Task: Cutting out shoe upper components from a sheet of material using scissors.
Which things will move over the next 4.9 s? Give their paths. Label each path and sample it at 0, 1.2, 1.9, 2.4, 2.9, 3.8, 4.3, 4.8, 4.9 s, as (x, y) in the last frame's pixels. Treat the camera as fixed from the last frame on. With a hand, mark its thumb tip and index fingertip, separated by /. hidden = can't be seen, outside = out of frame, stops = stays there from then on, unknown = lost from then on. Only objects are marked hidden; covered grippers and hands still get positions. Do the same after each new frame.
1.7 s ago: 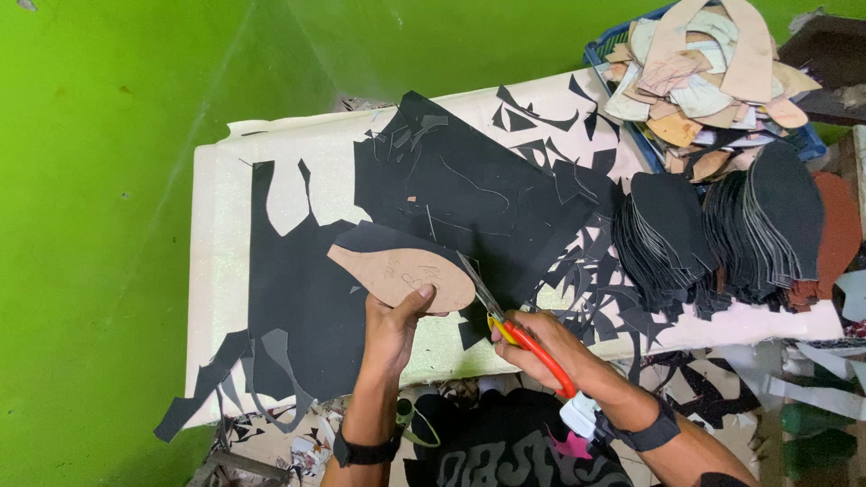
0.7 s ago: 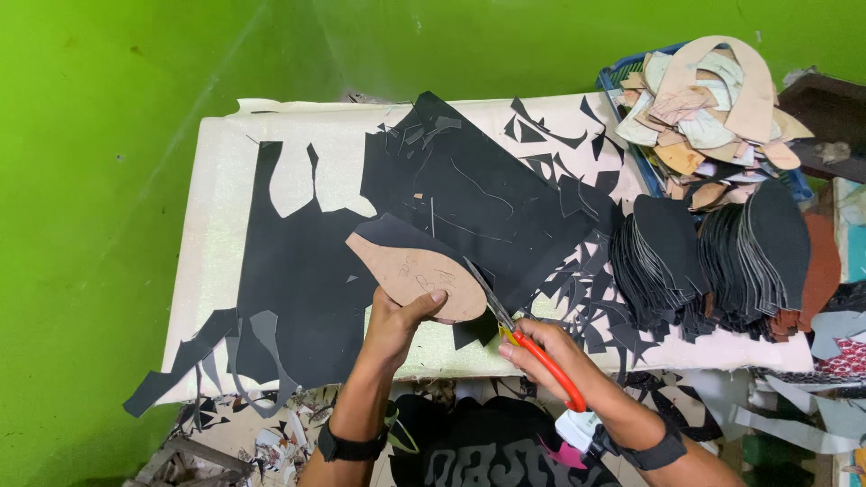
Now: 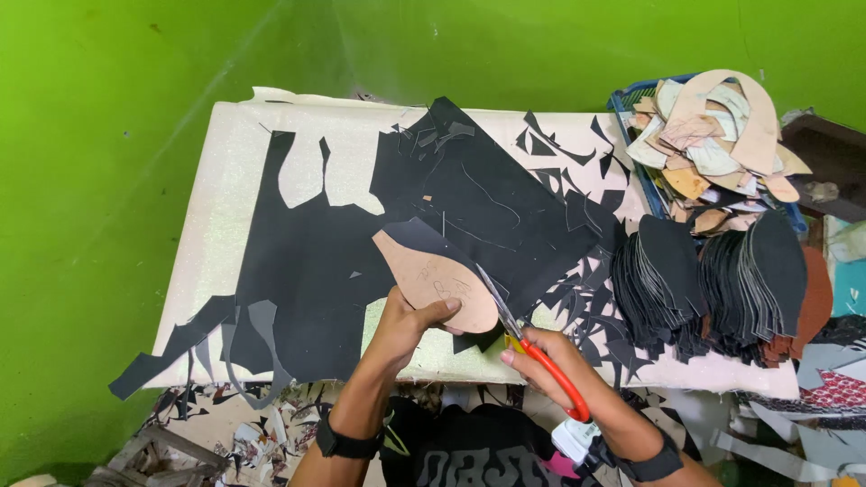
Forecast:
scissors with red and yellow handles: (521, 341) (519, 337) (526, 338) (527, 340) (529, 341) (524, 324) (509, 312) (486, 330) (482, 326)
tan leaf-shaped pattern template: (440, 284) (445, 294) (452, 302) (452, 307) (455, 311) (460, 303) (452, 297) (401, 266) (399, 268)
black leaf-shaped shoe upper piece: (426, 241) (434, 250) (441, 254) (444, 257) (449, 257) (463, 254) (458, 248) (408, 223) (408, 223)
left hand: (453, 304)/(456, 289) (460, 315)/(463, 296) (465, 321)/(468, 303) (462, 327)/(465, 306) (464, 331)/(468, 307) (467, 326)/(474, 304) (456, 318)/(466, 305) (404, 284)/(415, 275) (401, 286)/(411, 278)
right hand: (504, 355)/(520, 366) (504, 352)/(520, 366) (510, 355)/(523, 366) (511, 355)/(533, 366) (513, 353)/(537, 367) (508, 343)/(535, 349) (495, 331)/(504, 339) (472, 346)/(482, 354) (465, 346)/(474, 349)

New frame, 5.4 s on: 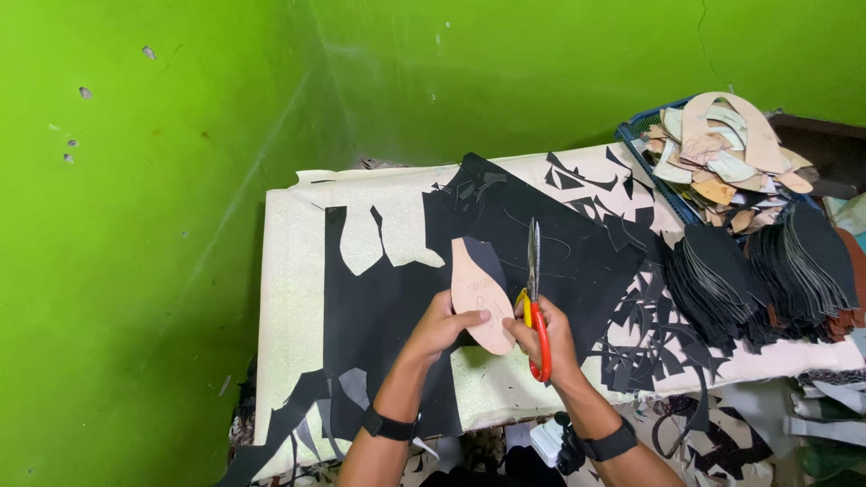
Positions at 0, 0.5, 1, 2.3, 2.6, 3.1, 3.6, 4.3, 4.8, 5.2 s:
scissors with red and yellow handles: (533, 302) (505, 332) (504, 385) (493, 360) (497, 366) (505, 361) (500, 365) (486, 367) stops
tan leaf-shaped pattern template: (480, 302) (452, 317) (429, 320) (453, 340) (453, 340) (461, 342) (457, 347) (447, 353) stops
black leaf-shaped shoe upper piece: (486, 261) (469, 279) (443, 282) (471, 296) (476, 297) (477, 298) (471, 299) (458, 303) stops
left hand: (486, 315)/(490, 299) (445, 288)/(451, 294) (417, 291)/(423, 291) (442, 307)/(450, 311) (448, 309)/(455, 317) (453, 314)/(456, 325) (443, 315)/(453, 319) (431, 321)/(441, 318) stops
right hand: (504, 324)/(515, 319) (477, 347)/(489, 345) (495, 403)/(487, 392) (492, 363)/(487, 383) (510, 350)/(486, 392) (499, 365)/(500, 387) (500, 365)/(478, 391) (485, 362)/(475, 397) (474, 373)/(482, 400) (475, 375)/(489, 404)

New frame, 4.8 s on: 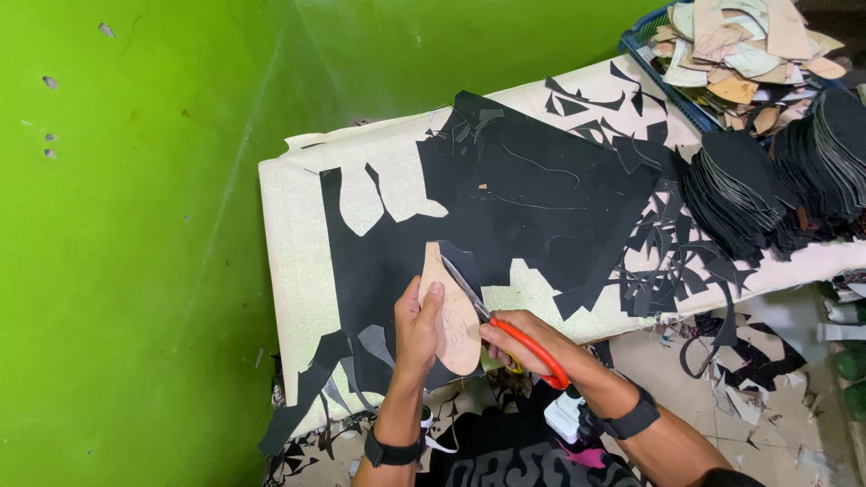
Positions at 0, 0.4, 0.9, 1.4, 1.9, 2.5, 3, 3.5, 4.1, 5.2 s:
scissors with red and yellow handles: (494, 322) (498, 323) (500, 321) (505, 310) (509, 312) (512, 307) (508, 309) (512, 317) (523, 339) (527, 354)
tan leaf-shaped pattern template: (452, 314) (453, 313) (460, 319) (470, 314) (478, 318) (473, 316) (470, 313) (486, 326) stops
black leaf-shaped shoe upper piece: (460, 264) (458, 261) (469, 266) (480, 263) hidden hidden hidden hidden hidden hidden
left hand: (437, 284)/(447, 282) (434, 282)/(446, 282) (445, 285)/(457, 288) (456, 279)/(467, 282) (466, 283)/(477, 284) (460, 279)/(472, 280) (457, 276)/(468, 278) (470, 286)/(482, 294) (461, 278)/(480, 295) (462, 277)/(478, 291)
right hand: (483, 329)/(495, 353) (485, 330)/(503, 357) (489, 325)/(494, 348) (489, 316)/(492, 332) (490, 313)/(479, 322) (508, 303)/(491, 327) (509, 328)/(513, 335) (490, 338)/(481, 337) (487, 337)/(484, 338) (479, 345)/(487, 341)

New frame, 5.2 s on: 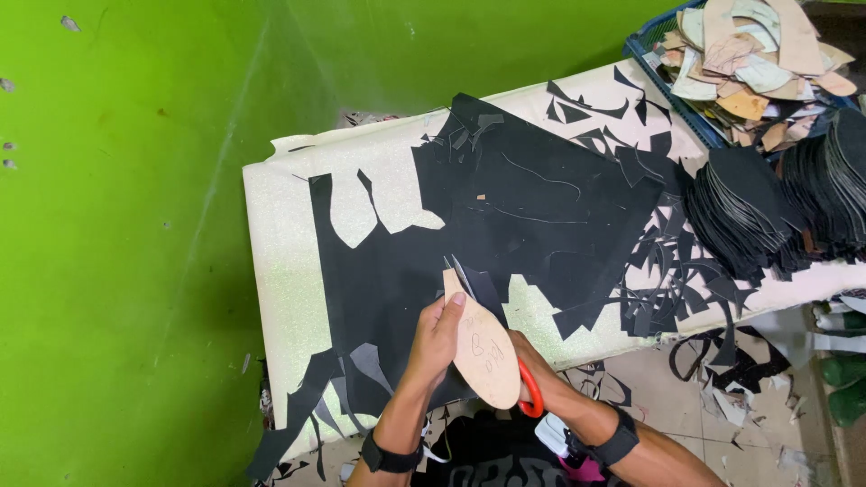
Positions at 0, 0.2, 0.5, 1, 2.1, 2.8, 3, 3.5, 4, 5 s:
scissors with red and yellow handles: (524, 371) (525, 373) (533, 382) (526, 353) (516, 286) (550, 290) stops
tan leaf-shaped pattern template: (482, 345) (481, 346) (488, 353) (484, 323) (481, 318) (477, 296) (490, 290) (549, 284) (650, 233) (732, 231)
black leaf-shaped shoe upper piece: hidden hidden hidden hidden hidden hidden hidden (521, 305) (549, 287) (683, 252)
left hand: (458, 297)/(475, 310) (455, 296)/(474, 309) (459, 301)/(482, 317) (456, 280)/(474, 296) (456, 281)/(464, 301) (462, 274)/(466, 268) (479, 269)/(480, 262) (508, 266)/(526, 264) (509, 261)/(521, 255) (646, 241)/(636, 240)
right hand: (476, 364)/(483, 358) (491, 331)/(480, 351) (481, 347)/(477, 356) (489, 307)/(478, 324) (520, 295)/(529, 291) (523, 295)/(524, 273) (500, 339)/(510, 279) (554, 340)/(551, 294) (619, 295)/(631, 242) (734, 263)/(724, 258)

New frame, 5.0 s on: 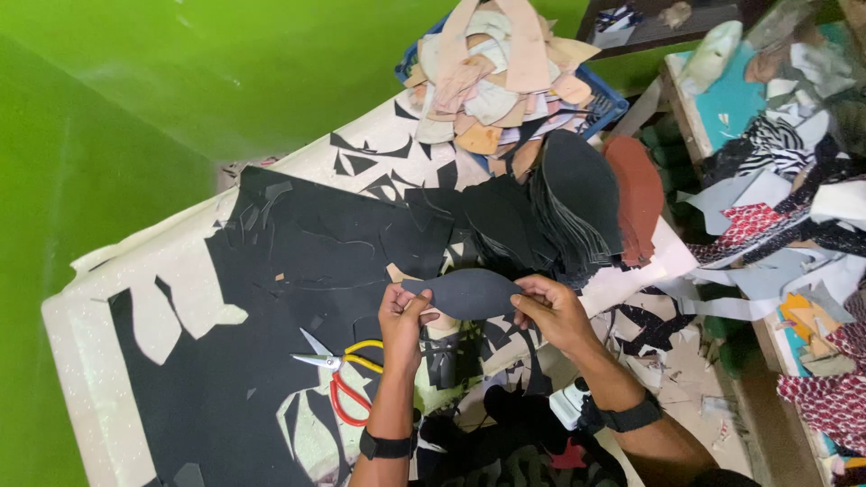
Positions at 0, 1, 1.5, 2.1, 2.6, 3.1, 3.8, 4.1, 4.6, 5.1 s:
tan leaf-shaped pattern template: (428, 308) (428, 308) (428, 308) (375, 275) (408, 279) (295, 321) (198, 367) (203, 350) (227, 416) (255, 394)
black leaf-shaped shoe upper piece: (470, 294) (503, 204) stops
left hand: (426, 292)/(417, 291) (498, 254)/(512, 279) (418, 304)/(426, 302) (266, 375)/(266, 377) (247, 394)/(240, 396) (245, 394)/(238, 396) (247, 405)/(240, 401) (246, 404)/(238, 400) (244, 407)/(238, 404) (288, 406)/(246, 392)
right hand: (513, 301)/(508, 294) (513, 315)/(512, 294) (500, 333)/(502, 320) (421, 293)/(426, 260) (445, 296)/(455, 256) (350, 316)/(342, 306) (253, 371)/(239, 348) (254, 356)/(235, 332) (279, 398)/(262, 401) (365, 348)/(360, 316)

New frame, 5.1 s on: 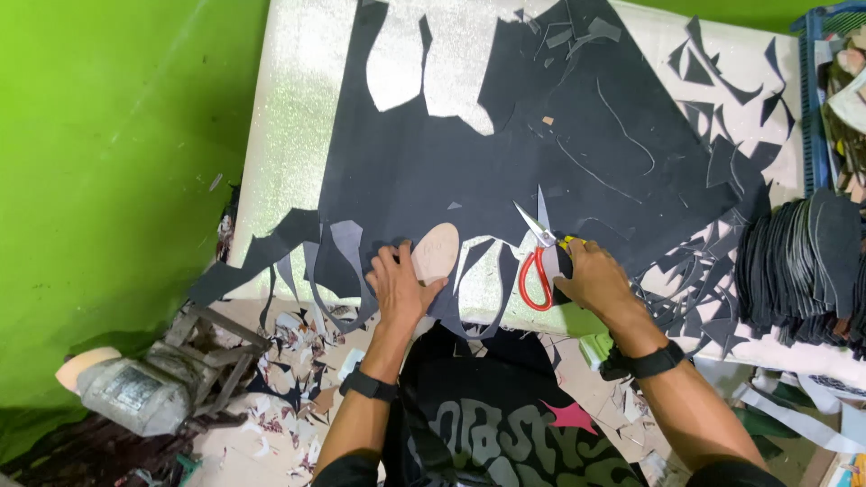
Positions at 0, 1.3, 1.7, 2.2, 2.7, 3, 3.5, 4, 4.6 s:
scissors with red and yellow handles: (548, 245) (548, 245) (567, 260) (566, 267) (584, 260) (585, 239) (493, 248) (479, 261) (482, 275)
black loop-shaped offcut: (480, 288) (481, 289) (512, 296) (557, 126) stops
left hand: (444, 283)/(407, 242) (488, 338)/(494, 315) (537, 293)/(517, 306) (613, 276)/(606, 249) (388, 332)/(374, 336) (403, 315)/(403, 316) (410, 299)/(413, 307) (415, 308)/(407, 292) (407, 305)/(408, 309)
right hand: (557, 281)/(569, 247) (552, 280)/(583, 253) (538, 302)/(581, 265) (548, 305)/(573, 272) (577, 289)/(590, 273) (589, 264)/(592, 254) (512, 272)/(521, 256) (493, 285)/(496, 274) (496, 300)/(500, 288)

